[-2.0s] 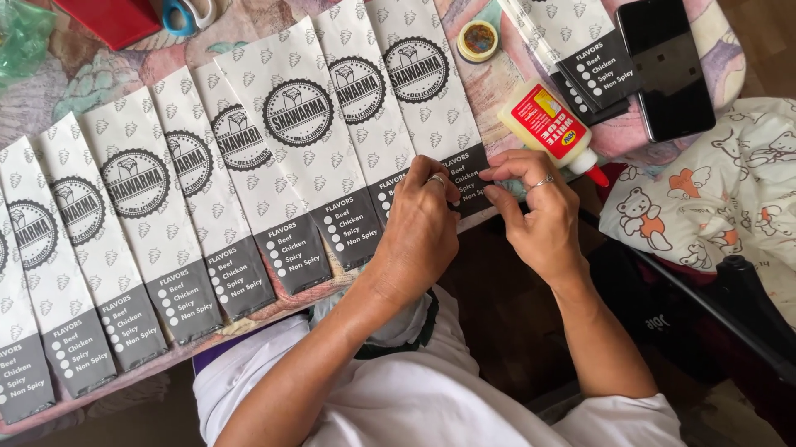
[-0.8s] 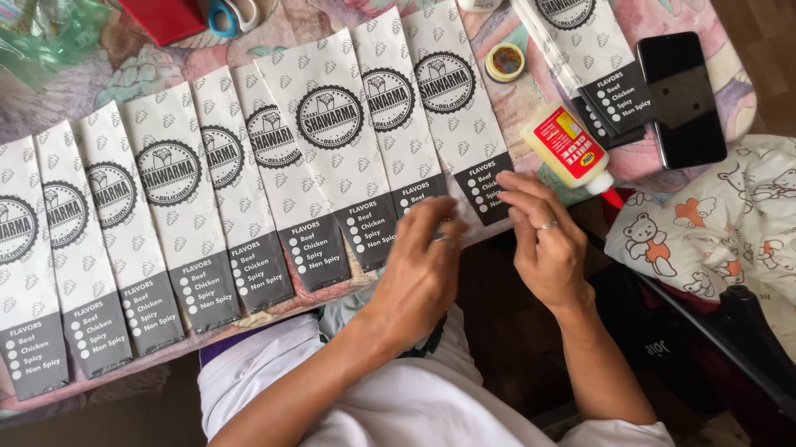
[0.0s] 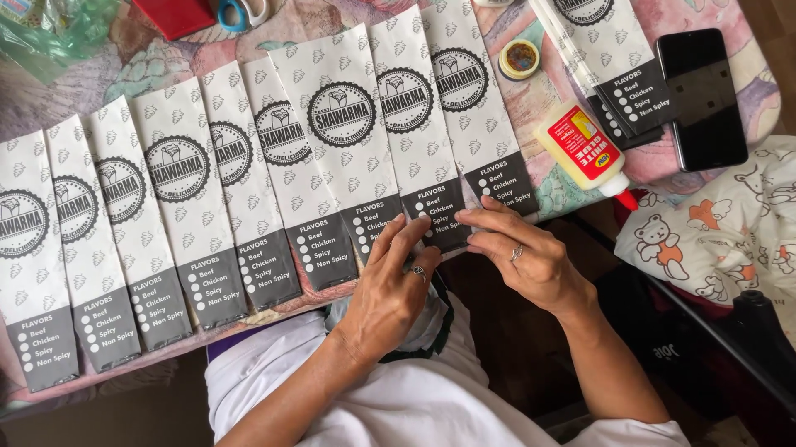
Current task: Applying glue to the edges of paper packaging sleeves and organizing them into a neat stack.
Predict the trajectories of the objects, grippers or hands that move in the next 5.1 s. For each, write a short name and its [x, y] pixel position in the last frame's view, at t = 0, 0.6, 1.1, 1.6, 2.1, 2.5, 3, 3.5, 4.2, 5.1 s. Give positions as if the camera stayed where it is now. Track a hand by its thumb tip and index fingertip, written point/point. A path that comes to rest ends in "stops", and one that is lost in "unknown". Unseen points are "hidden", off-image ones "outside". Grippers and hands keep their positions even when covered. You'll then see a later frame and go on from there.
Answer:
left hand: [435, 255]/[430, 254] [433, 243]/[424, 253] [426, 245]/[418, 236] [431, 244]/[424, 232] [459, 235]/[429, 229] [436, 241]/[428, 231] [427, 261]/[429, 255] [377, 273]/[371, 263] [381, 263]/[378, 271] [384, 252]/[376, 241]
right hand: [463, 243]/[460, 239] [457, 228]/[467, 236] [457, 221]/[458, 215] [462, 215]/[459, 215] [459, 217]/[459, 212] [454, 218]/[459, 211] [456, 233]/[443, 228] [396, 265]/[391, 251] [412, 253]/[415, 258] [400, 245]/[407, 234]

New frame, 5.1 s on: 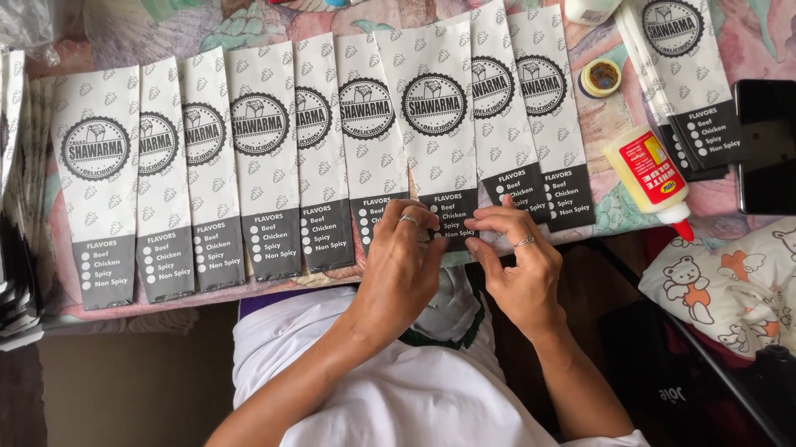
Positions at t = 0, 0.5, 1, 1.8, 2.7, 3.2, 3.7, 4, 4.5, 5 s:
black and white shawarma paper sleeve: [369, 143] [369, 143] [369, 143] [369, 143] [369, 143] [373, 147] [381, 152] stops
left hand: [439, 240]/[435, 229] [434, 249]/[432, 234] [460, 243]/[438, 232] [465, 236]/[438, 229] [381, 262]/[384, 250] [376, 267]/[374, 258] [381, 269]/[377, 269] [383, 260]/[376, 269] [383, 260]/[375, 252] [406, 256]/[382, 248]
right hand: [463, 235]/[472, 225] [453, 236]/[474, 224] [461, 233]/[473, 223] [467, 228]/[472, 223] [463, 234]/[452, 225] [400, 266]/[400, 255] [411, 265]/[410, 263] [408, 252]/[418, 261] [407, 248]/[414, 243] [409, 250]/[412, 246]

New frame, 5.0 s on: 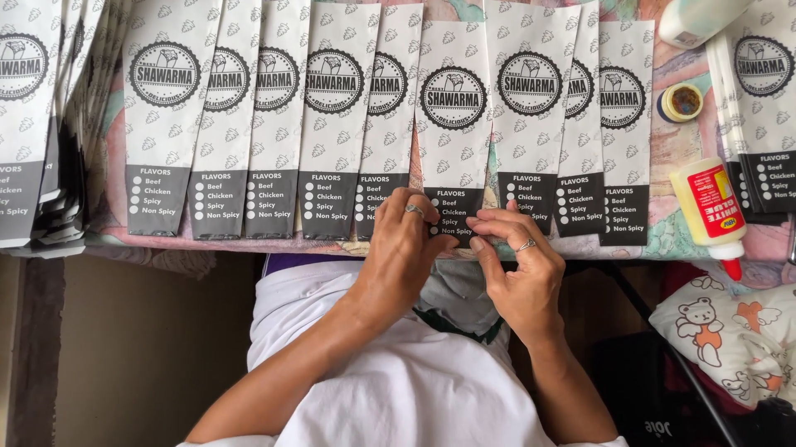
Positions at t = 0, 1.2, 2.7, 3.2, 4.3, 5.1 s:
black and white shawarma paper sleeve: [388, 120] [388, 120] [420, 129] stops
left hand: [453, 241]/[433, 228] [433, 238]/[434, 225] [398, 251]/[399, 249] [404, 236]/[396, 242] [402, 230]/[390, 219] [402, 234]/[393, 222]
right hand: [468, 233]/[472, 230] [447, 234]/[472, 225] [432, 250]/[433, 247] [430, 237]/[438, 248] [428, 234]/[436, 236] [430, 234]/[436, 236]

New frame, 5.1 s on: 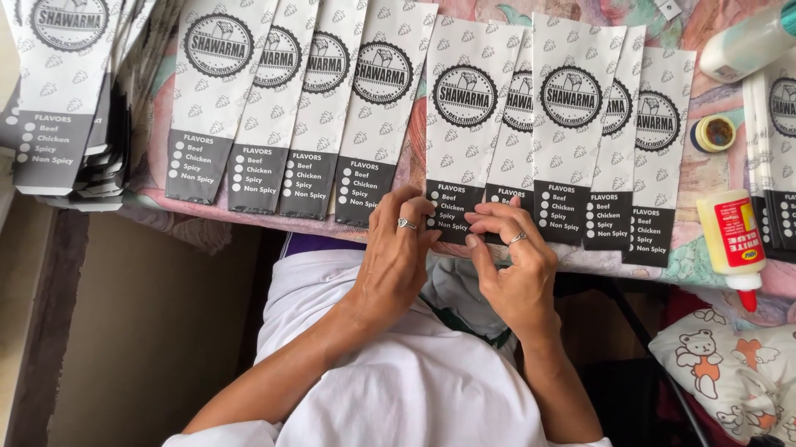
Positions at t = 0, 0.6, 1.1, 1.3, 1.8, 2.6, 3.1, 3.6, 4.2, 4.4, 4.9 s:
black and white shawarma paper sleeve: [461, 130] [465, 131] [503, 133] [495, 128] stops
black and white shawarma paper sleeve: [377, 108] [377, 108] [436, 124] [438, 122] [441, 127] [437, 128] [434, 128] [431, 128] [431, 129] [433, 128] [467, 126]
black and white shawarma paper sleeve: [320, 99] [320, 99] [320, 99] [320, 99] [320, 99] [320, 99] [320, 99] [320, 99] [320, 99] [324, 101] [405, 114]
left hand: [436, 228]/[430, 215] [416, 215]/[416, 197] [470, 270]/[456, 191] [421, 252]/[430, 221] [407, 240]/[409, 239] [410, 232]/[402, 225] [438, 232]/[409, 214] [403, 224]/[399, 211] [367, 206]/[378, 185] [374, 189]/[352, 161] [394, 242]/[388, 196]
right hand: [467, 230]/[472, 233] [465, 231]/[465, 225] [494, 235]/[488, 221] [437, 245]/[437, 233] [437, 244]/[440, 241] [437, 226]/[444, 220] [438, 231]/[443, 217] [432, 229]/[443, 217] [435, 234]/[441, 218] [437, 233]/[436, 213] [423, 239]/[422, 222]

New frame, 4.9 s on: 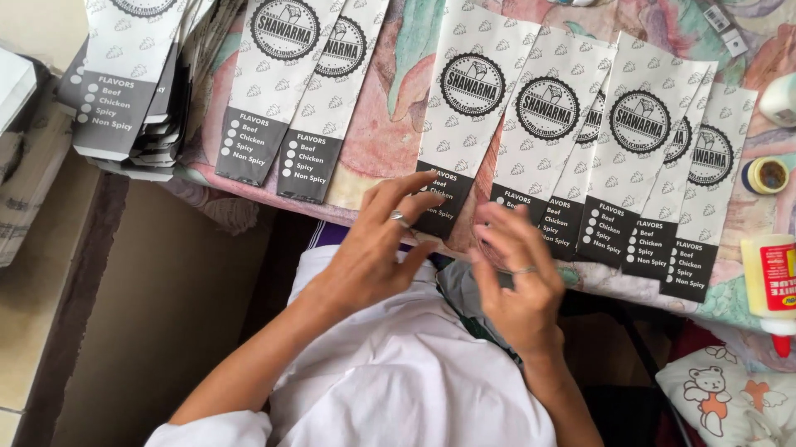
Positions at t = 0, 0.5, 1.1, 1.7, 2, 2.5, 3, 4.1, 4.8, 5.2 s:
black and white shawarma paper sleeve: [461, 118] [459, 123] [457, 125] [455, 123] [455, 125] [457, 125] [456, 126] [473, 130] [492, 140] [492, 140]
black and white shawarma paper sleeve: [331, 84] [331, 84] [331, 84] [331, 84] [331, 84] [331, 84] [331, 84] [371, 92] [448, 119] [440, 123]
left hand: [438, 245]/[442, 199] [419, 234]/[422, 230] [418, 225]/[414, 229] [416, 223]/[410, 214] [448, 227]/[419, 219] [413, 220]/[413, 206] [428, 220]/[416, 193] [429, 205]/[397, 151] [402, 231]/[410, 209] [396, 233]/[400, 228]
right hand: [471, 246]/[476, 229] [444, 243]/[447, 238] [451, 231]/[455, 243] [442, 226]/[453, 218] [438, 226]/[453, 218] [435, 227]/[452, 220] [450, 230]/[453, 220] [464, 234]/[463, 210] [421, 237]/[427, 226] [423, 242]/[429, 239]

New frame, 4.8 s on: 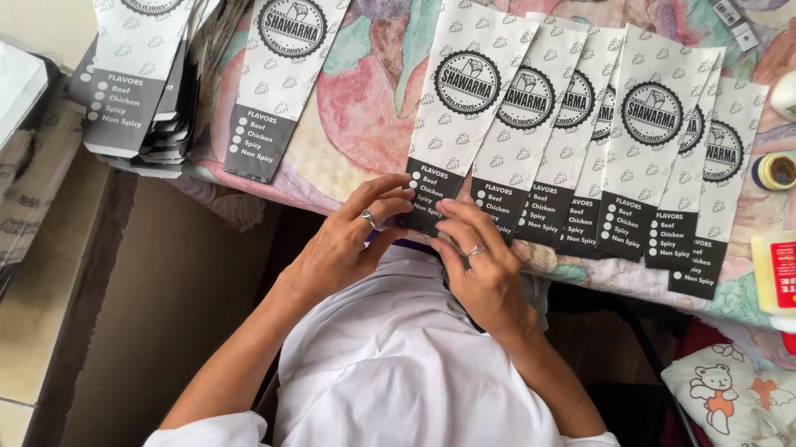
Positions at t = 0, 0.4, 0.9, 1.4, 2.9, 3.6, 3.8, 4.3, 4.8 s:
black and white shawarma paper sleeve: [456, 117] [448, 121] [447, 122] [445, 120] [445, 119] [493, 127] [516, 131] stops
black and white shawarma paper sleeve: [281, 63] [281, 63] [281, 63] [281, 63] [281, 63] [378, 87] [411, 107] [433, 111] [430, 115]
left hand: [410, 229]/[418, 208] [404, 231]/[408, 226] [405, 224]/[402, 227] [410, 219]/[396, 211] [417, 214]/[398, 185] [435, 203]/[407, 140] [484, 252]/[463, 181] [399, 224]/[404, 200] [386, 223]/[388, 225]
right hand: [429, 236]/[436, 224] [431, 240]/[437, 237] [434, 230]/[441, 236] [434, 224]/[446, 219] [433, 226]/[443, 212] [477, 233]/[483, 204] [514, 236]/[514, 208] [423, 235]/[425, 224] [420, 233]/[425, 234]

